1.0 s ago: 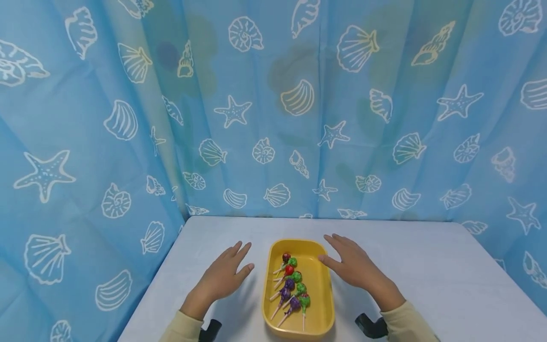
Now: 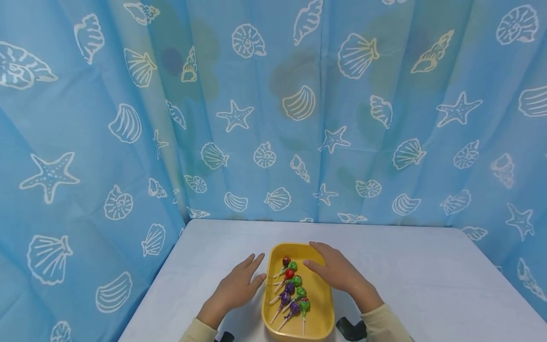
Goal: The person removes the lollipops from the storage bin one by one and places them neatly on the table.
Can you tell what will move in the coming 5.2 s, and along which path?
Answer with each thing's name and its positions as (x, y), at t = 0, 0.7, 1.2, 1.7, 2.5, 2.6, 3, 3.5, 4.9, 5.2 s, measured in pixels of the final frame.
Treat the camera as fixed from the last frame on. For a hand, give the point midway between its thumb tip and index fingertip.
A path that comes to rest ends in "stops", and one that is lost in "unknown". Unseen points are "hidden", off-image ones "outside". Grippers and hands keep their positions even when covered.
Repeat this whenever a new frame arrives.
green lollipop: (295, 281) (295, 281) (295, 281) (295, 281) (295, 281) (295, 281) (295, 280) (292, 277) (304, 259) (316, 254)
right hand: (310, 249) (302, 251) (301, 255) (299, 263) (302, 274) (302, 274) (302, 275) (297, 273) (308, 256) (319, 252)

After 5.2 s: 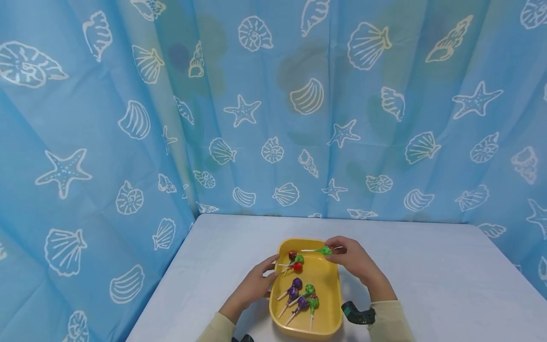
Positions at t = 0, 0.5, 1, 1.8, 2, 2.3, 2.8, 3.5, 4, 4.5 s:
green lollipop: (324, 251) (343, 249) (358, 250) (363, 270) stops
right hand: (327, 248) (347, 246) (359, 247) (365, 265) (365, 267) (365, 268) (364, 266) (358, 254) (344, 243) (329, 238)

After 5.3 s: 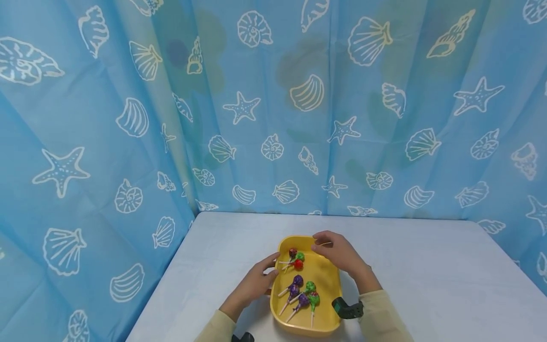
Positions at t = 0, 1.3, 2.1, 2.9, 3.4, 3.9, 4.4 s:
red lollipop: (297, 265) (297, 265) (297, 265) (295, 265) (296, 259) (299, 253) (304, 249)
right hand: (315, 240) (305, 258) (300, 263) (299, 265) (300, 257) (303, 251) (308, 246)

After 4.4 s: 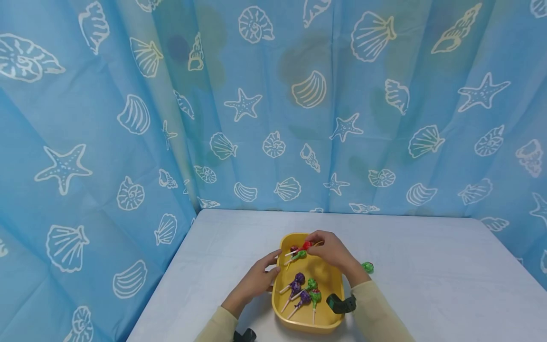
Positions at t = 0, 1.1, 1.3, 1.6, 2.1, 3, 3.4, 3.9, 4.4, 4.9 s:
red lollipop: (305, 247) (328, 247) (334, 248) (342, 252) (357, 256) (369, 271) (367, 273) (367, 273) (364, 275) (364, 278)
right hand: (310, 243) (332, 244) (336, 245) (344, 248) (357, 252) (373, 267) (372, 271) (370, 271) (371, 269) (363, 253)

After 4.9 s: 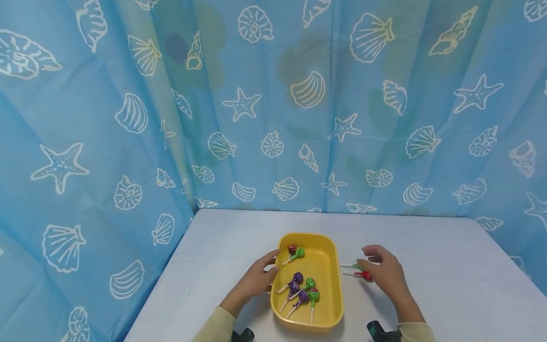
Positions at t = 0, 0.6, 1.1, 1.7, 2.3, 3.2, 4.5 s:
right hand: (361, 252) (346, 240) (335, 237) (320, 240) (313, 238) (308, 245) (303, 253)

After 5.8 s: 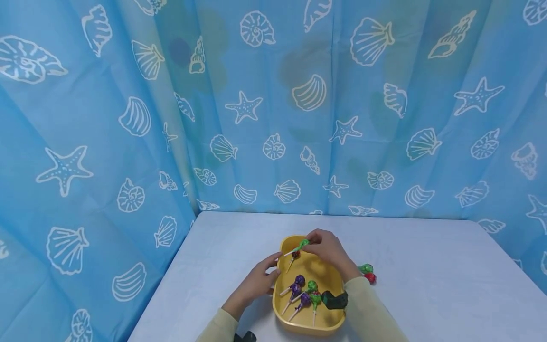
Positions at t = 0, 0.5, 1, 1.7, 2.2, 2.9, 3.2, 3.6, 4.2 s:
green lollipop: (303, 244) (305, 243) (315, 242) (326, 245) (338, 248) (353, 254) (359, 257) (364, 261) (367, 268)
right hand: (308, 241) (311, 240) (318, 240) (330, 243) (340, 246) (354, 252) (360, 254) (365, 258) (372, 266)

